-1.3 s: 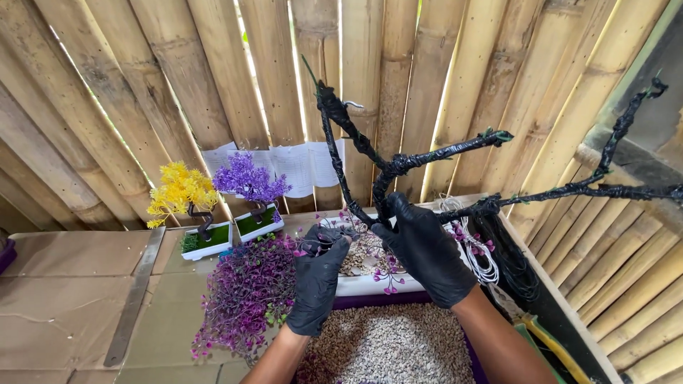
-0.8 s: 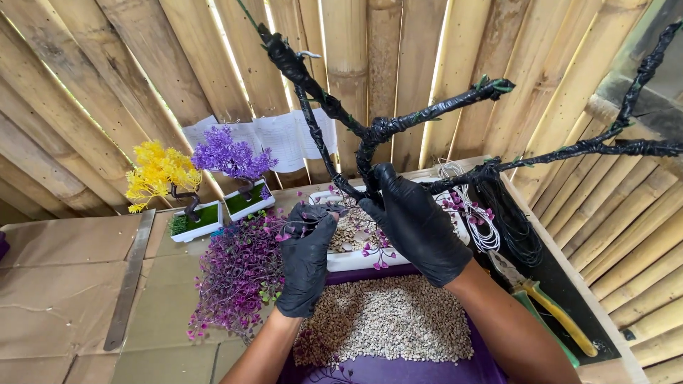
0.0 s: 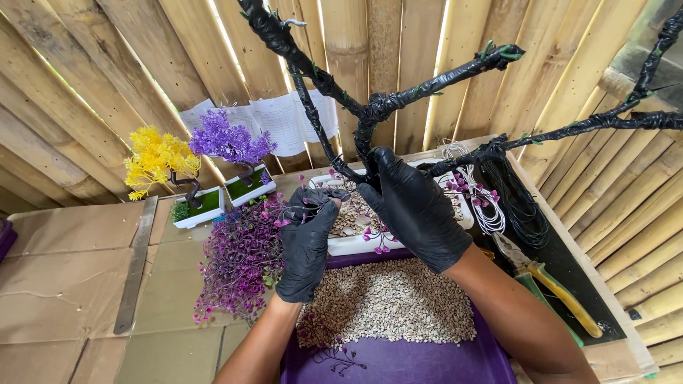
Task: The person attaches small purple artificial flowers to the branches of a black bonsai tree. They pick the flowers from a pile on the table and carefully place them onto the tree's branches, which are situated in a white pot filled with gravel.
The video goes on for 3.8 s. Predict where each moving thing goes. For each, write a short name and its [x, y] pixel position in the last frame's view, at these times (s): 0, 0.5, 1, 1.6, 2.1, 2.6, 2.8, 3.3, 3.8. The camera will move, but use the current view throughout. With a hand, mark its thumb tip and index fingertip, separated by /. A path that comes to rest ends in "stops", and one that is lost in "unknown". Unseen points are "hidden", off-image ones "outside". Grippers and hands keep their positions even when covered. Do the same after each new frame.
purple artificial flower sprig: [302, 209] [317, 217] [325, 215] [304, 219] [303, 221] [303, 221] [307, 215] [299, 215] [299, 217]
left hand: [345, 195]/[337, 194] [361, 191]/[345, 193] [353, 194]/[338, 199] [352, 191]/[337, 195] [352, 209]/[354, 210] [358, 200]/[344, 201] [352, 197]/[337, 188] [352, 192]/[343, 185] [350, 199]/[340, 191]
right hand: [355, 189]/[366, 172] [363, 181]/[377, 163] [370, 178]/[385, 160] [364, 185]/[376, 164] [361, 187]/[371, 166] [362, 187]/[371, 167] [361, 187]/[373, 168] [363, 184]/[372, 167] [359, 180]/[368, 166]

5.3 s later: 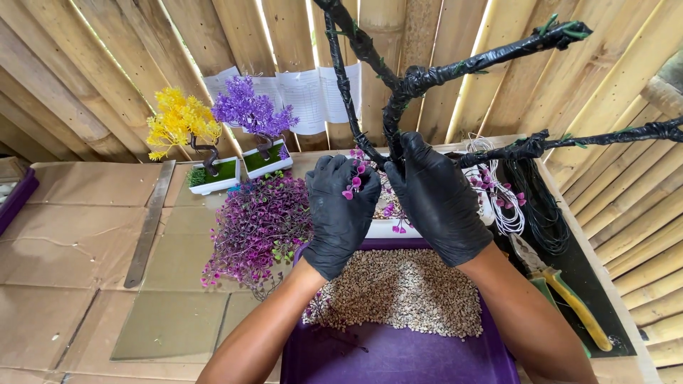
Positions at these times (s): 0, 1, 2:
purple artificial flower sprig: [354, 176] [364, 223] [364, 223]
left hand: [376, 178]/[364, 169] [277, 278]/[277, 266] [328, 330]/[322, 335]
right hand: [389, 163]/[394, 144] [417, 191]/[411, 164] [387, 244]/[376, 216]

